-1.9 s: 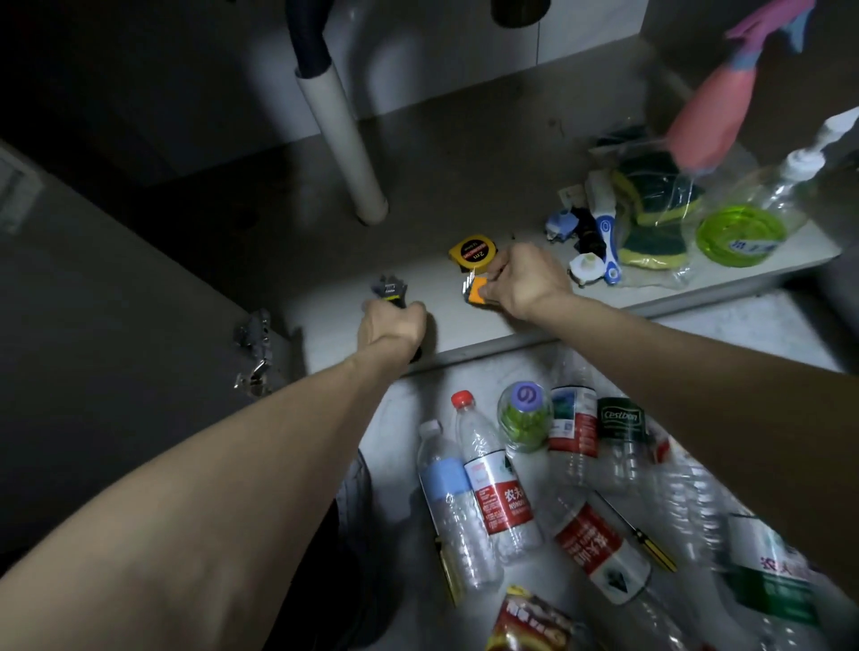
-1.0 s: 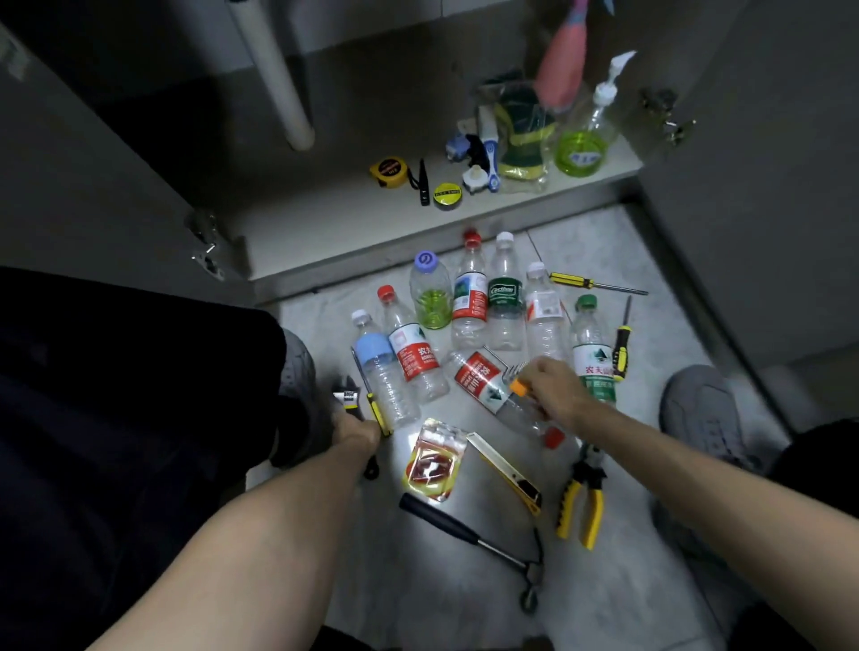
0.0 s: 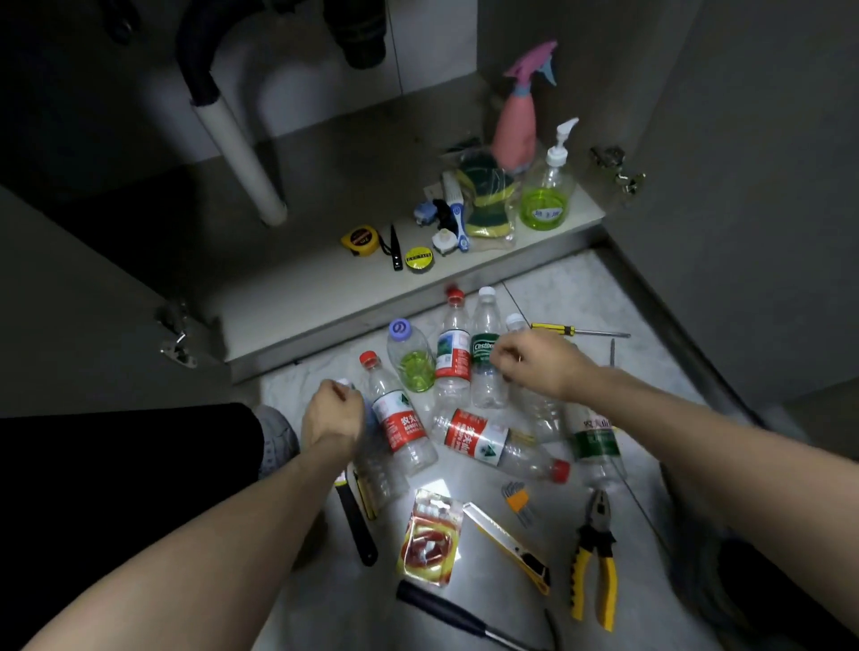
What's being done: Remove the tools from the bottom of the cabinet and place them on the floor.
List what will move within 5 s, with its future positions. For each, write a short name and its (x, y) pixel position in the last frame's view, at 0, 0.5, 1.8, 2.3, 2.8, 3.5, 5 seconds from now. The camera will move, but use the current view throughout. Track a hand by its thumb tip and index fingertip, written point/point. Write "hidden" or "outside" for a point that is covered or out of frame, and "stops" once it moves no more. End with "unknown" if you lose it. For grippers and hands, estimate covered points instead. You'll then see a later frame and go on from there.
yellow tape measure: (361, 240) (363, 238) (351, 370) (327, 392) (328, 404) stops
black tweezers: (395, 248) (395, 248) (484, 305) (516, 403) (508, 402) stops
yellow-labelled tape roll: (420, 259) (420, 259) (420, 259) (420, 259) (420, 259) (423, 255) (542, 290)
white tap connector: (444, 240) (444, 240) (444, 240) (444, 240) (444, 240) (442, 239) (583, 295)
left hand: (347, 389)/(345, 397) (360, 249)/(352, 239) (368, 370)/(349, 348) (341, 391)/(327, 398) (354, 313)/(360, 309) (434, 260)/(422, 247) (543, 299)/(539, 283)
right hand: (498, 358)/(500, 371) (413, 246)/(414, 249) (472, 319)/(485, 323) (508, 388)/(521, 388) (474, 261)/(470, 269) (447, 251)/(439, 227) (577, 305)/(584, 292)

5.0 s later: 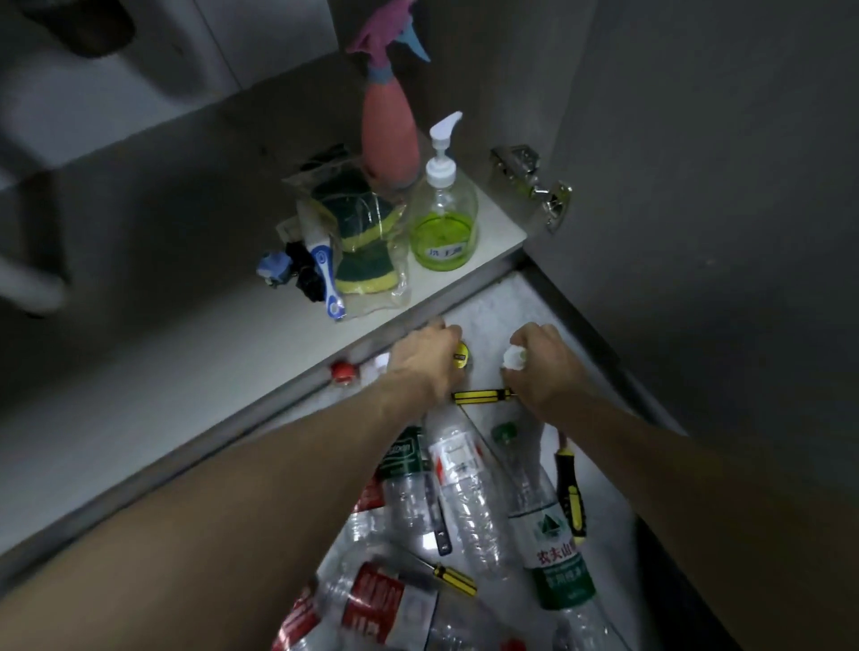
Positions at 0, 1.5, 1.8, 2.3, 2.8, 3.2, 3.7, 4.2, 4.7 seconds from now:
yellow-labelled tape roll: (459, 356) hidden hidden (442, 370) stops
white tap connector: (514, 357) hidden hidden (496, 361) stops
blue hose connector: (275, 267) (192, 330) (159, 422) outside outside outside outside stops
black hose nozzle: (306, 271) (288, 270) (282, 308) (421, 628) outside outside outside outside outside
left hand: (463, 365)/(456, 341) (206, 339)/(202, 320) (170, 431)/(164, 409) outside outside outside outside outside (251, 338)/(255, 350)
right hand: (509, 365)/(515, 345) (300, 296)/(296, 277) (302, 331)/(299, 295) outside outside outside outside outside (388, 300)/(407, 310)

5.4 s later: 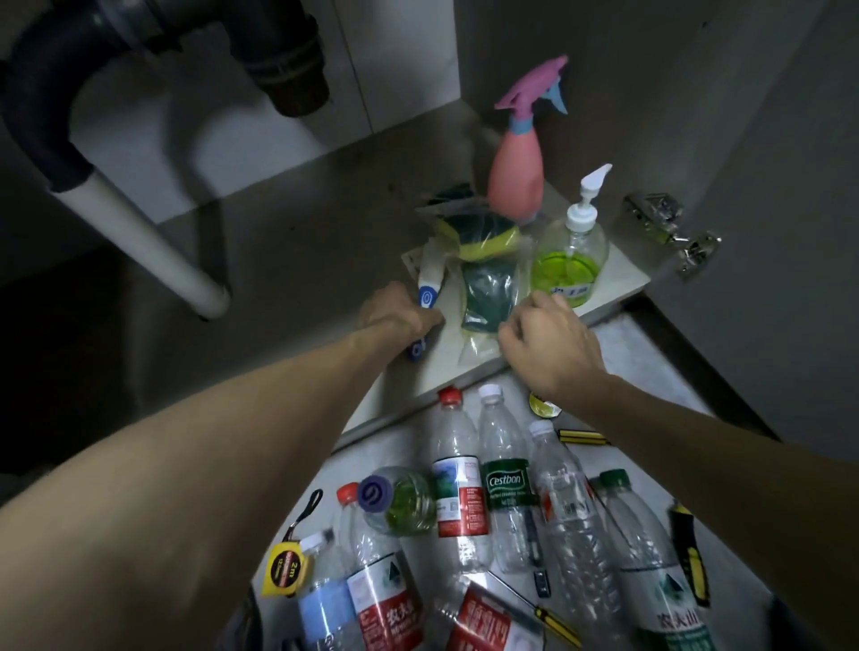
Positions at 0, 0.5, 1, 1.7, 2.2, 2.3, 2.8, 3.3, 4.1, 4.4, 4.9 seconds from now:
blue and white scrub brush: (428, 293) (340, 355) (313, 573) outside outside outside outside stops
wrapped green and yellow sponge: (489, 298) (457, 326) (501, 398) outside outside outside outside stops
wrapped green and yellow sponge: (479, 232) (479, 232) (479, 232) (479, 232) (479, 232) (479, 232) (479, 232) (479, 232) (486, 288) (536, 375) outside
green soap pump bottle: (568, 263) (568, 263) (568, 263) (568, 263) (568, 263) (568, 263) (568, 263) (568, 263) (583, 283) (636, 392) (700, 477)
left hand: (443, 310)/(418, 318) (326, 377)/(321, 401) (298, 633)/outside outside outside outside (350, 646)/outside (442, 289)/(434, 289) (487, 321)/(463, 289) (531, 413)/(508, 364) outside
right hand: (509, 322)/(515, 336) (462, 364)/(483, 306) (502, 438)/(506, 395) outside outside outside (619, 618)/(619, 617) (578, 252)/(619, 229) (570, 276)/(613, 236) (619, 386)/(659, 358) (672, 456)/(726, 432)

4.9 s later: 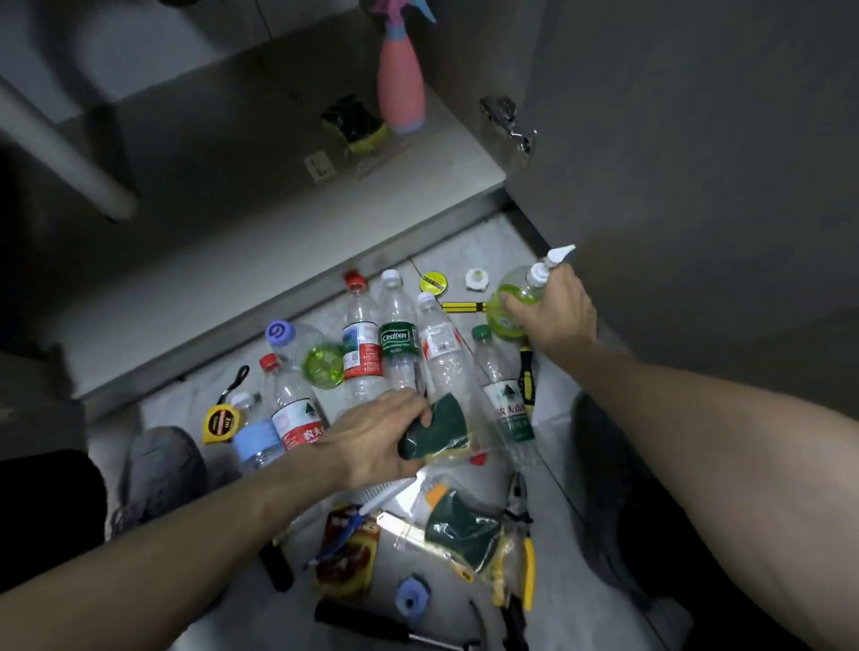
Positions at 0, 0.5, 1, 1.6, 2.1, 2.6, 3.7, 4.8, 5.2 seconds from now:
wrapped green and yellow sponge: (435, 430) (459, 523) (441, 517) stops
wrapped green and yellow sponge: (354, 123) (354, 123) (354, 123) (354, 123) (354, 123) (350, 116) (354, 279) (298, 650) outside
green soap pump bottle: (515, 306) (585, 421) (587, 459) (584, 476) stops
pink spray bottle: (400, 81) (400, 81) (400, 81) (400, 81) (400, 81) (392, 81) (444, 330) (387, 575) (287, 582)
left hand: (428, 465)/(426, 425) (446, 552)/(455, 517) (413, 543)/(428, 500) (355, 363)/(350, 389) (330, 139)/(335, 131) (388, 122)/(371, 124) (321, 287)/(328, 278) outside/(267, 649) (280, 650)/outside
right hand: (502, 297)/(541, 280) (569, 407)/(607, 387) (578, 462)/(622, 448) (449, 364)/(448, 378) (404, 121)/(423, 124) (371, 72)/(401, 50) (426, 273)/(446, 261) (368, 456)/(386, 444) (285, 454)/(308, 451)

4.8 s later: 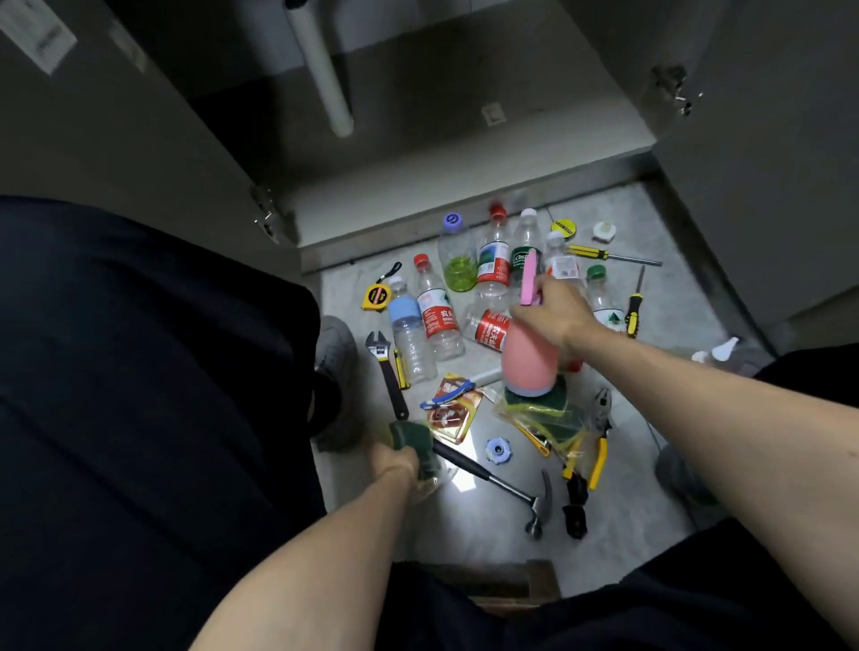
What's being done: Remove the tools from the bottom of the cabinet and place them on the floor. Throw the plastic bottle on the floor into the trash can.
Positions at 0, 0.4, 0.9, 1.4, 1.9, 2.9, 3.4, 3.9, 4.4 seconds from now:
wrapped green and yellow sponge: (413, 450) (413, 483) (410, 468) stops
pink spray bottle: (529, 352) (480, 336) (663, 260) (688, 309) (703, 303) stops
red-capped water bottle: (494, 330) (494, 330) (494, 330) (522, 335) (525, 339) (549, 254) outside outside outside
green-capped water bottle: (605, 311) (605, 311) (605, 311) (605, 311) (609, 307) (631, 206) outside outside outside
left hand: (408, 454)/(389, 446) (399, 447)/(379, 448) (491, 344)/(488, 331) (509, 347)/(521, 319) (512, 360)/(523, 320) (536, 266)/(541, 238) outside outside outside
right hand: (510, 307)/(524, 304) (455, 289)/(467, 296) (683, 240)/(686, 238) (714, 272)/(739, 255) (609, 332)/(615, 316) (615, 234)/(653, 212) outside outside outside

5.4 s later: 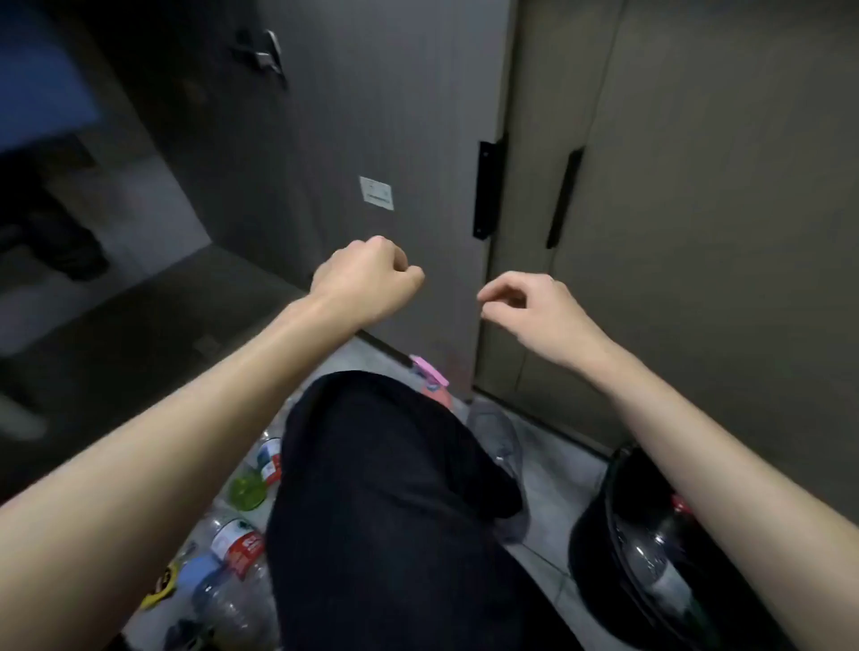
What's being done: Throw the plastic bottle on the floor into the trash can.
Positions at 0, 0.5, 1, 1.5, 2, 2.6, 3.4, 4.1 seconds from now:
red-capped water bottle: (270, 459) (270, 459) (270, 459) (272, 457) (297, 463) (288, 491) (224, 263) (433, 265)
white-capped clear bottle with white and red label: (321, 439) (321, 439) (321, 439) (320, 428) (330, 449) (328, 470) (261, 220) (548, 317)
left hand: (409, 272)/(399, 292) (189, 423)/(176, 440) (266, 506)/(260, 504) (287, 470)/(273, 480) (316, 484)/(303, 492) (311, 508)/(302, 519) (255, 285)/(231, 292) (476, 332)/(452, 289)
right hand: (487, 313)/(479, 309) (256, 378)/(274, 375) (341, 463)/(347, 459) (321, 458)/(349, 440) (333, 482)/(360, 467) (359, 509)/(369, 470) (256, 261)/(304, 227) (523, 362)/(546, 330)

